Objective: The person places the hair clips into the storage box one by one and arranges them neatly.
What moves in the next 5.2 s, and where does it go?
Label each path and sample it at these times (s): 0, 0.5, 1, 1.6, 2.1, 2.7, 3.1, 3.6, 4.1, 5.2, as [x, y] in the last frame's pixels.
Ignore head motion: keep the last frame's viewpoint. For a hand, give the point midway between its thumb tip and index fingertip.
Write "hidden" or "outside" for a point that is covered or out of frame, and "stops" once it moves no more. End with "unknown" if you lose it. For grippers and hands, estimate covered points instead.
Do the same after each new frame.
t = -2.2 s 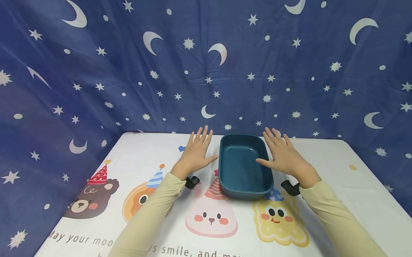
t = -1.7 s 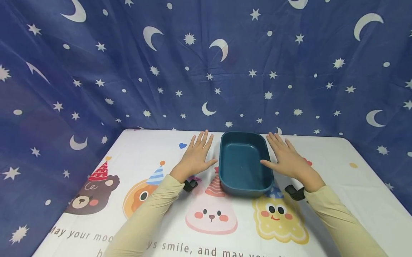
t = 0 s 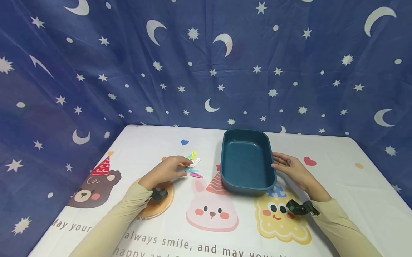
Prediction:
pink hair clip: [196, 176] [196, 176] [197, 176] [197, 177] [199, 173] [199, 173] [199, 173] [201, 166] [206, 152] [232, 136]
left hand: [189, 169] [193, 173] [194, 176] [194, 176] [196, 173] [196, 174] [196, 174] [197, 166] [204, 153] [229, 136]

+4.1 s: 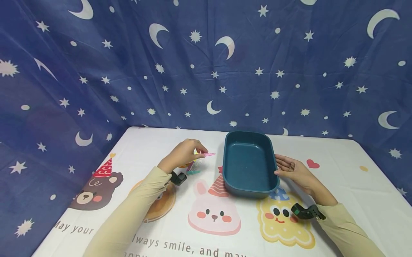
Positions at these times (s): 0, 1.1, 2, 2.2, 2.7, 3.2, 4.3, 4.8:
pink hair clip: [209, 154] [234, 138] [256, 141] [257, 143] [259, 153] [258, 159] stops
left hand: [206, 155] [231, 139] [252, 140] [255, 143] [256, 152] [256, 158] [254, 161] [253, 160]

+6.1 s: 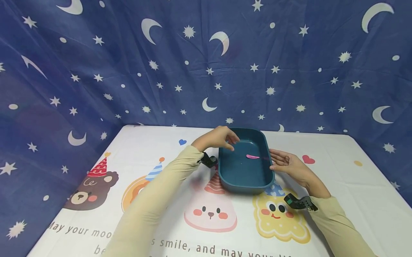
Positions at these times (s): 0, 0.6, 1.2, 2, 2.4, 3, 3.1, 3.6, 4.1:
left hand: [236, 146] [215, 151] [197, 165] [187, 171] stops

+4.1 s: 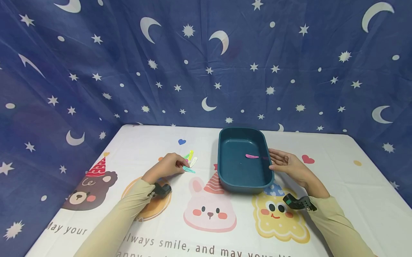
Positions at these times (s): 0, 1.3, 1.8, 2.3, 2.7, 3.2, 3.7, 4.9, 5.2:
light blue hair clip: [189, 170] [199, 150] [217, 143] [237, 142] [248, 145] [253, 151] [254, 156] [253, 161] [253, 162]
left hand: [186, 170] [196, 151] [214, 144] [233, 142] [244, 144] [250, 150] [250, 155] [247, 162] [247, 162]

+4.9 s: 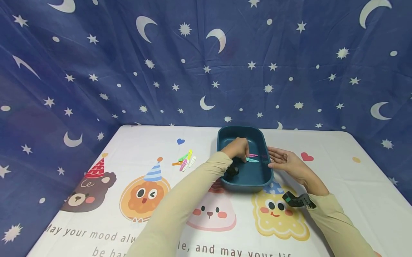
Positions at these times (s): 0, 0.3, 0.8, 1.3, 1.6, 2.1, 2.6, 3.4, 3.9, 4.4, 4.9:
left hand: [246, 160] [246, 161] [243, 159] [242, 155] [240, 152] [234, 147] [219, 143] [194, 150] [186, 158] [187, 162] [184, 163]

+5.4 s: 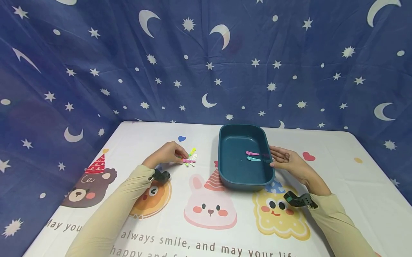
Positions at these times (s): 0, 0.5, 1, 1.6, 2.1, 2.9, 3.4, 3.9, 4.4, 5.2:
pink hair clip: [189, 161] [189, 160] [189, 159] [189, 160] [189, 159] [194, 150] [199, 145] [207, 143] [221, 142] [244, 137]
left hand: [185, 160] [185, 161] [185, 161] [186, 160] [186, 158] [192, 150] [197, 146] [205, 143] [218, 142] [240, 135]

